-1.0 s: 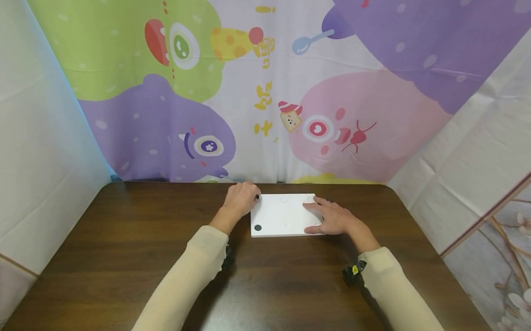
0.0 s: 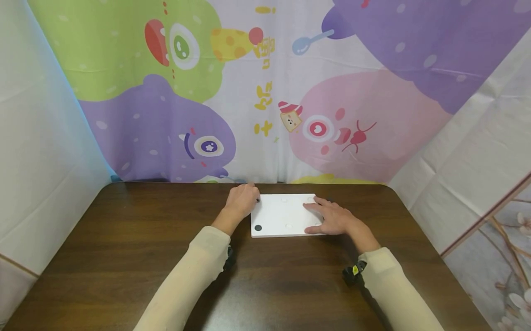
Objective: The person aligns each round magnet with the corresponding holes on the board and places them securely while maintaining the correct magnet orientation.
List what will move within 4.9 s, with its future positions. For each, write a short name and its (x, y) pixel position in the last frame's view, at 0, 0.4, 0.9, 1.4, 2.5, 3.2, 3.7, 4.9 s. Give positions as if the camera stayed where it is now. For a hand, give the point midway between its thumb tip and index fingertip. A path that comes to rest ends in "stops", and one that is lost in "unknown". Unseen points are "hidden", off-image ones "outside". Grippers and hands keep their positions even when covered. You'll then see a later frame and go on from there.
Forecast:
left hand: (255, 197) (254, 198) (254, 198) (254, 198) (250, 195) (240, 194) (233, 194) (234, 198)

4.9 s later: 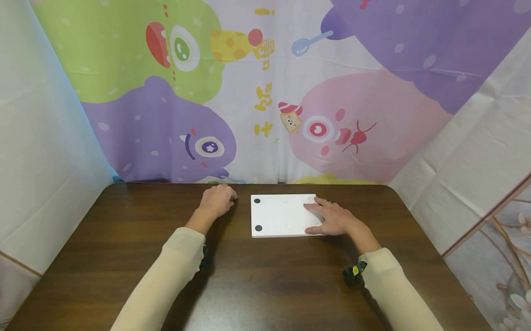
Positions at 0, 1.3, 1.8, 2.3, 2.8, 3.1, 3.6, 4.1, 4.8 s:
round black magnet: hidden hidden (235, 201) (235, 200) (235, 197) (236, 196) (241, 196) (247, 197) (255, 196)
left hand: (235, 199) (230, 201) (233, 200) (233, 200) (234, 196) (234, 196) (238, 198) (244, 198) (251, 198)

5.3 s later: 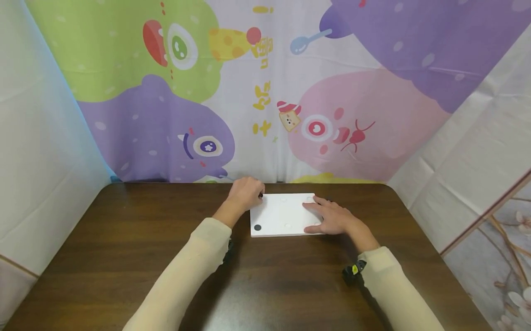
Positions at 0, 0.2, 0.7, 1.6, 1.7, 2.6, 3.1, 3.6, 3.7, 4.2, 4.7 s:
round black magnet: (261, 195) (264, 196) (269, 195) (279, 192) (280, 192) (284, 196) (285, 198) (286, 199) (286, 199) (286, 200) hidden
left hand: (255, 196) (257, 196) (262, 196) (275, 194) (275, 194) (280, 196) stops

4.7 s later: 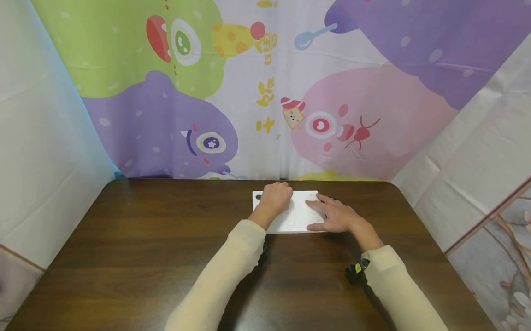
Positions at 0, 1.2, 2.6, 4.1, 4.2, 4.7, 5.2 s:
left hand: (283, 196) (282, 199) (272, 197) (261, 213) stops

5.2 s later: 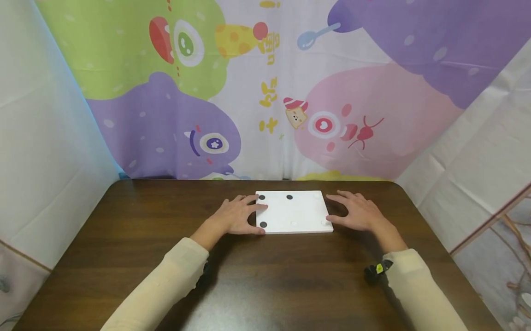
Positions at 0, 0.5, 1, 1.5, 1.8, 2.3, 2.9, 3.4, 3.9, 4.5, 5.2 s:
right hand: (321, 204) (326, 204) (329, 205) (333, 213) (334, 216) (336, 218) (337, 218) (337, 218) (338, 218) (338, 217) (335, 215)

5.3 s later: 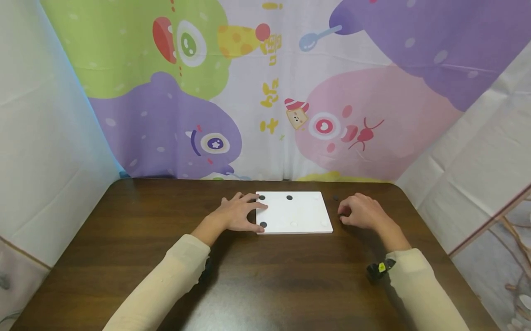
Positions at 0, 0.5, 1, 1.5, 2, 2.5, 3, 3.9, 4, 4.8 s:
round black magnet: (340, 215) (335, 214) (327, 215) (319, 215) (312, 215) (307, 216) (303, 217) (296, 221) stops
right hand: (334, 215) (329, 215) (321, 216) (314, 216) (307, 216) (302, 216) (298, 217) (290, 220) stops

